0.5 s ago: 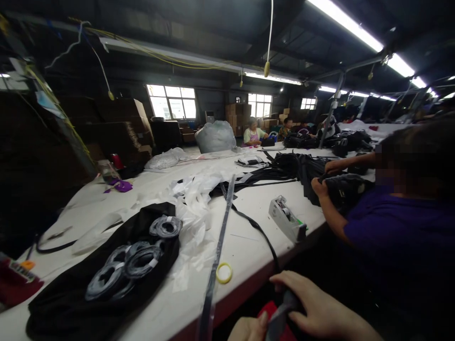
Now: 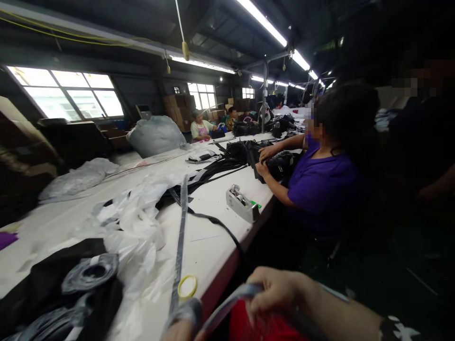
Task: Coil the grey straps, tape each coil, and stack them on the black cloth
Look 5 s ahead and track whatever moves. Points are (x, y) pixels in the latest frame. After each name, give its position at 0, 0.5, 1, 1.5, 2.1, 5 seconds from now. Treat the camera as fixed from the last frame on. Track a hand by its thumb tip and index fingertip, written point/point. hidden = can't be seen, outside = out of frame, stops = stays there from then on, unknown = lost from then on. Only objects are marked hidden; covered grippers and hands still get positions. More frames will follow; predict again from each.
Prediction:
grey strap in clear film: (199, 315) (194, 294) (227, 304) (181, 306) (218, 337) hidden
right hand: (249, 318)/(252, 322) (232, 317)/(229, 315) (242, 289)/(243, 289) outside (227, 323)/(230, 326) (213, 245)/(214, 248)

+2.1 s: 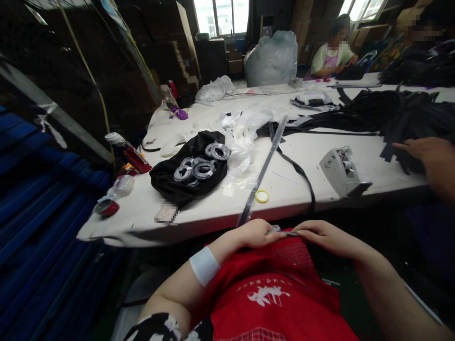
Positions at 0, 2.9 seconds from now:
right hand: (296, 232)/(291, 236) (291, 184)/(289, 187)

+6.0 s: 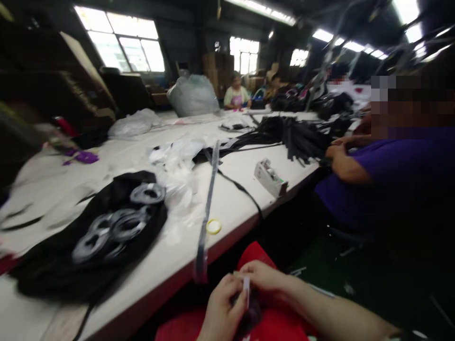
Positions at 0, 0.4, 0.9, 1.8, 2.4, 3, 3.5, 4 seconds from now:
grey strap in clear film: (251, 311) (247, 307) (248, 303) (242, 288) (251, 282) (252, 277) (235, 262) (231, 263)
small white paper strip: (247, 287) (244, 283) (244, 287) (241, 276) (246, 279) (247, 276) (236, 264) (233, 264)
left hand: (249, 290)/(250, 300) (243, 286)/(246, 291) (246, 294)/(240, 285) (243, 276)/(243, 269) (249, 278)/(247, 272) (249, 274)/(247, 268) (239, 267)/(234, 257) (234, 268)/(231, 257)
right hand: (236, 282)/(242, 288) (243, 277)/(245, 287) (242, 289)/(247, 287) (253, 284)/(239, 267) (280, 178)/(279, 182) (284, 188)/(285, 193) (261, 226)/(263, 229) (238, 267)/(249, 273)

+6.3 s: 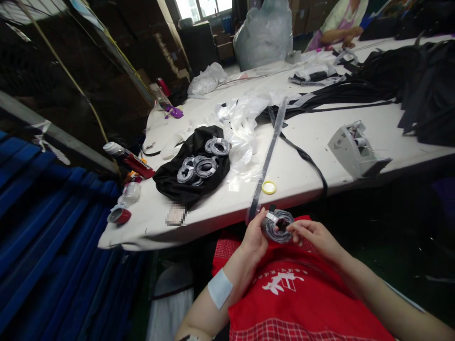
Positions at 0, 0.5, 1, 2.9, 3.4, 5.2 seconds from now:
grey strap in clear film: (278, 225) (200, 169) (204, 155) stops
grey strap in clear film: (269, 156) (269, 156) (269, 156) (328, 250) (303, 241) hidden
left hand: (267, 208)/(271, 213) (215, 177)/(209, 169) (227, 161)/(222, 155) (302, 260)/(295, 263) (271, 253)/(264, 260) unknown

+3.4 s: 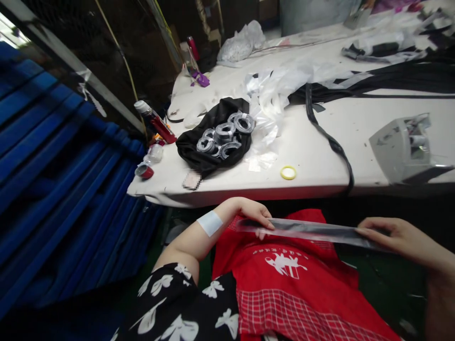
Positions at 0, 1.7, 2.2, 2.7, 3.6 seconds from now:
grey strap in clear film: (313, 230) hidden (375, 218) (386, 219) (351, 221)

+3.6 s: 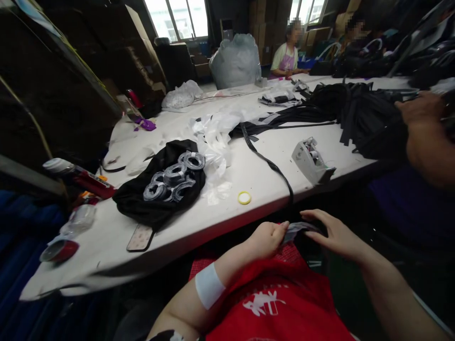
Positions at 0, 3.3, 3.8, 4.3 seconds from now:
grey strap in clear film: (296, 230) hidden hidden (237, 237)
left hand: (289, 223)/(285, 250) (267, 262)/(273, 260) unknown

